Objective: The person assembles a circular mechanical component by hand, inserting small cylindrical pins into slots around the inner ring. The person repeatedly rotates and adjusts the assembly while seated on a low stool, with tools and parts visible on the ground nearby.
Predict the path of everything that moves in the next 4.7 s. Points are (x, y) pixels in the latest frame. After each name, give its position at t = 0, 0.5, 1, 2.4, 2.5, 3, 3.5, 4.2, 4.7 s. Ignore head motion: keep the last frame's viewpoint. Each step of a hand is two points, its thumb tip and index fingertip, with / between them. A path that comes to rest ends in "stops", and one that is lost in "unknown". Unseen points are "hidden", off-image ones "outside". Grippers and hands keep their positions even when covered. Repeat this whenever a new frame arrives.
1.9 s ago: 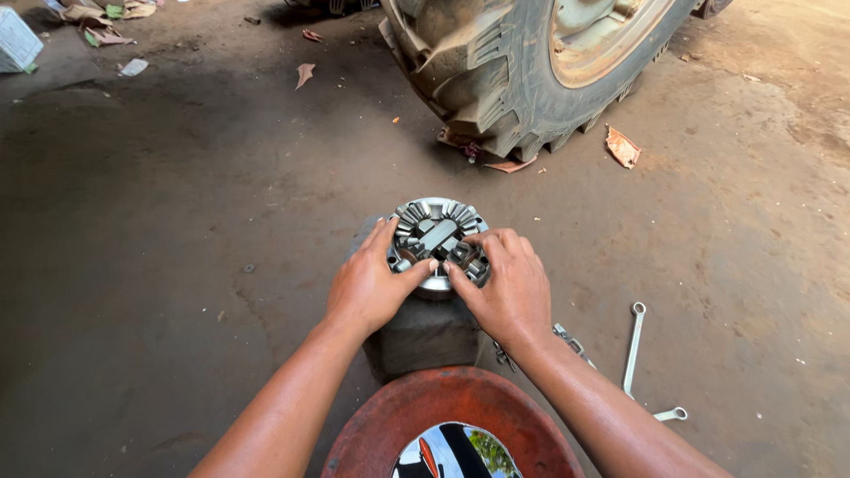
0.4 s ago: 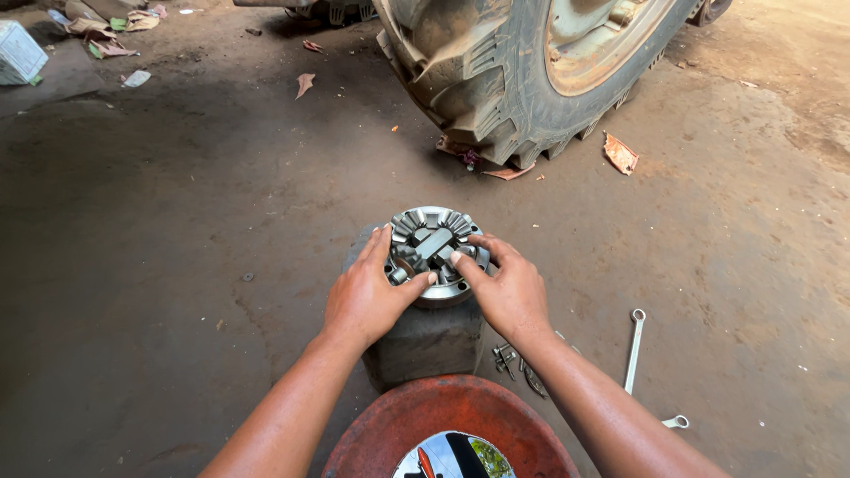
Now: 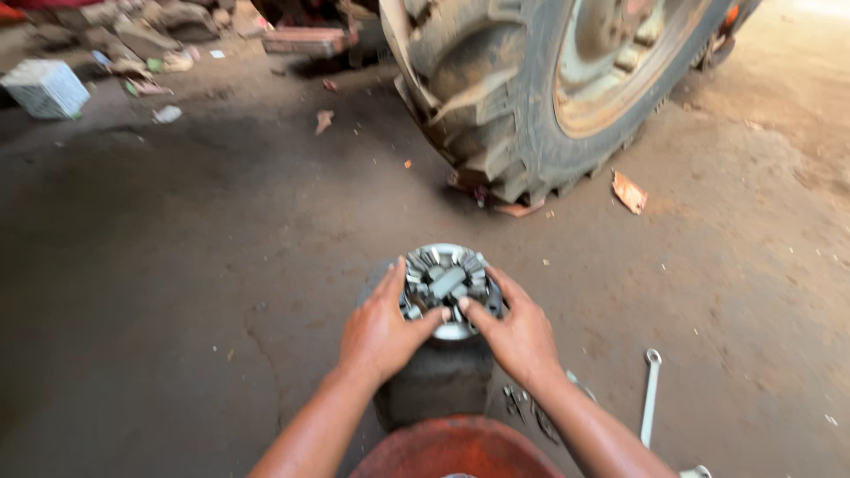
left hand: (445, 315)/(393, 255) (441, 316)/(394, 258) (442, 318)/(396, 257) (446, 310)/(399, 253) (447, 307)/(400, 251) (450, 299)/(400, 247) (450, 297)/(401, 248) (451, 308)/(401, 246) (452, 311)/(401, 249)
right hand: (465, 306)/(491, 270) (456, 309)/(500, 270) (479, 288)/(498, 274) (464, 304)/(498, 266) (468, 308)/(499, 272) (470, 299)/(500, 260) (465, 296)/(500, 258) (472, 290)/(496, 260) (477, 283)/(498, 260)

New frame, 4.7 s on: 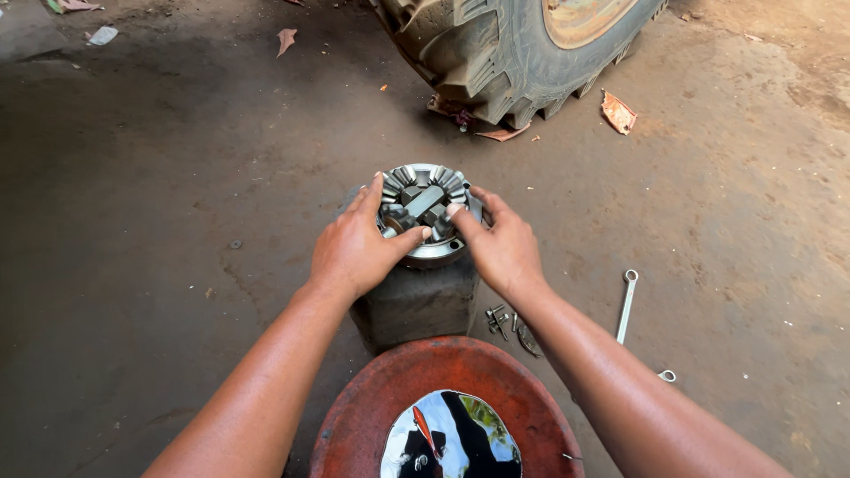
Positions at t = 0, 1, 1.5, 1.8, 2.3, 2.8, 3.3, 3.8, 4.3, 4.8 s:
right hand: (453, 207)/(477, 183) (452, 215)/(476, 186) (446, 206)/(482, 177) (440, 230)/(474, 192) (446, 229)/(477, 197) (444, 219)/(477, 191) (454, 205)/(475, 188) (457, 202)/(479, 181) (463, 199)/(480, 176) (453, 205)/(483, 182)

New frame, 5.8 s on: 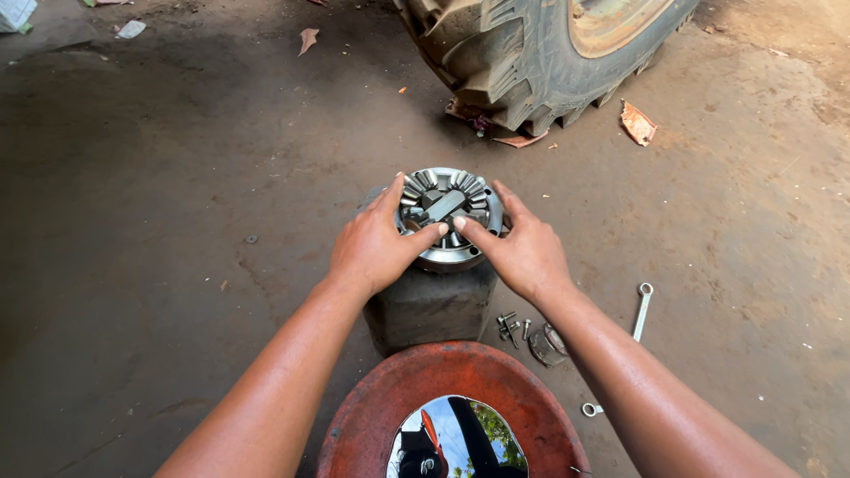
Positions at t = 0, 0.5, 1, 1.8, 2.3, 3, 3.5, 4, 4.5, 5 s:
right hand: (466, 229)/(502, 188) (468, 223)/(503, 188) (472, 220)/(499, 191) (464, 221)/(503, 184) (463, 228)/(501, 187) (475, 205)/(502, 180) (475, 210)/(502, 183) (466, 227)/(503, 187) (459, 226)/(496, 183) (466, 224)/(498, 192)

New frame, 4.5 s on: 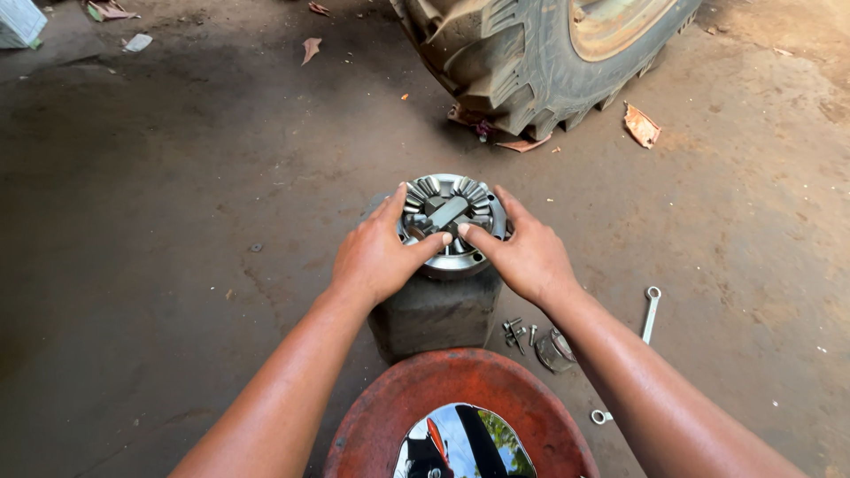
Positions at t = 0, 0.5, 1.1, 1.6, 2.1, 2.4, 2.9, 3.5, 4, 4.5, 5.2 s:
left hand: (444, 243)/(394, 186) (445, 247)/(396, 185) (446, 248)/(395, 186) (445, 244)/(394, 185) (439, 230)/(395, 189) (441, 233)/(395, 188) (436, 232)/(392, 190) (435, 236)/(391, 193) (438, 237)/(392, 193) (442, 250)/(395, 192) (447, 257)/(412, 226)
right hand: (462, 231)/(499, 187) (469, 229)/(501, 196) (474, 231)/(502, 199) (474, 228)/(499, 196) (478, 218)/(498, 196) (475, 239)/(498, 211) (470, 238)/(502, 212) (480, 216)/(501, 194) (478, 217)/(498, 194) (484, 219)/(503, 203) (482, 211)/(495, 188)

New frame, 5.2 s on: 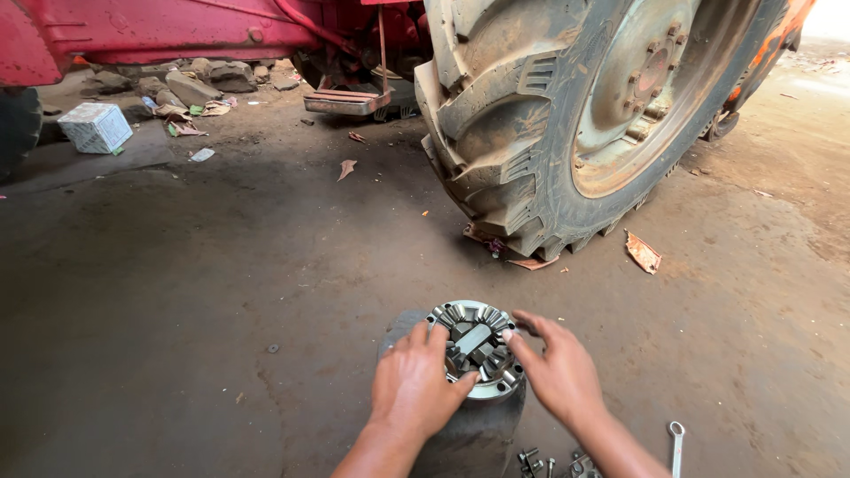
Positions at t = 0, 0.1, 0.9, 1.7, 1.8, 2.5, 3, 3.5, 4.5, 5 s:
left hand: (473, 379)/(439, 344) (472, 377)/(440, 345) (460, 371)/(439, 353) (461, 370)/(442, 342) (460, 369)/(441, 341) (455, 385)/(433, 333) (434, 387)/(411, 386) (440, 388)/(418, 386) (460, 368)/(413, 300) (457, 371)/(411, 304)
right hand: (507, 334)/(517, 311) (501, 336)/(507, 309) (488, 353)/(472, 321) (486, 353)/(466, 335) (483, 351)/(470, 336) (488, 347)/(467, 316) (472, 371)/(447, 347) (475, 374)/(446, 352) unknown

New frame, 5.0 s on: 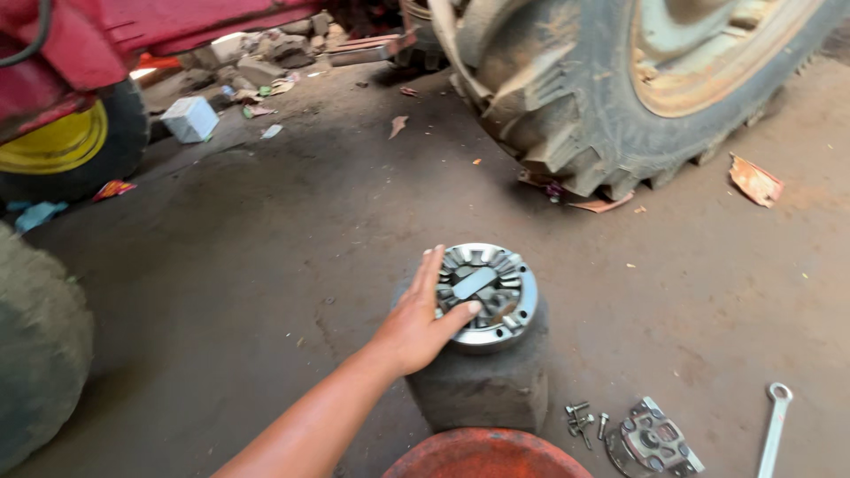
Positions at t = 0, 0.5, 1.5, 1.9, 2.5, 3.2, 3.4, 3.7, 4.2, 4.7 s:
flat steel pry bar: hidden (696, 395) (467, 249) (497, 258) (532, 223) (508, 217) (529, 219) (536, 217) (537, 219) (528, 182)
left hand: (476, 305)/(434, 242) (472, 291)/(454, 253) (462, 278)/(452, 251) (459, 279)/(450, 250) (462, 277)/(442, 244) (488, 308)/(436, 239) (488, 318)/(441, 248) stops

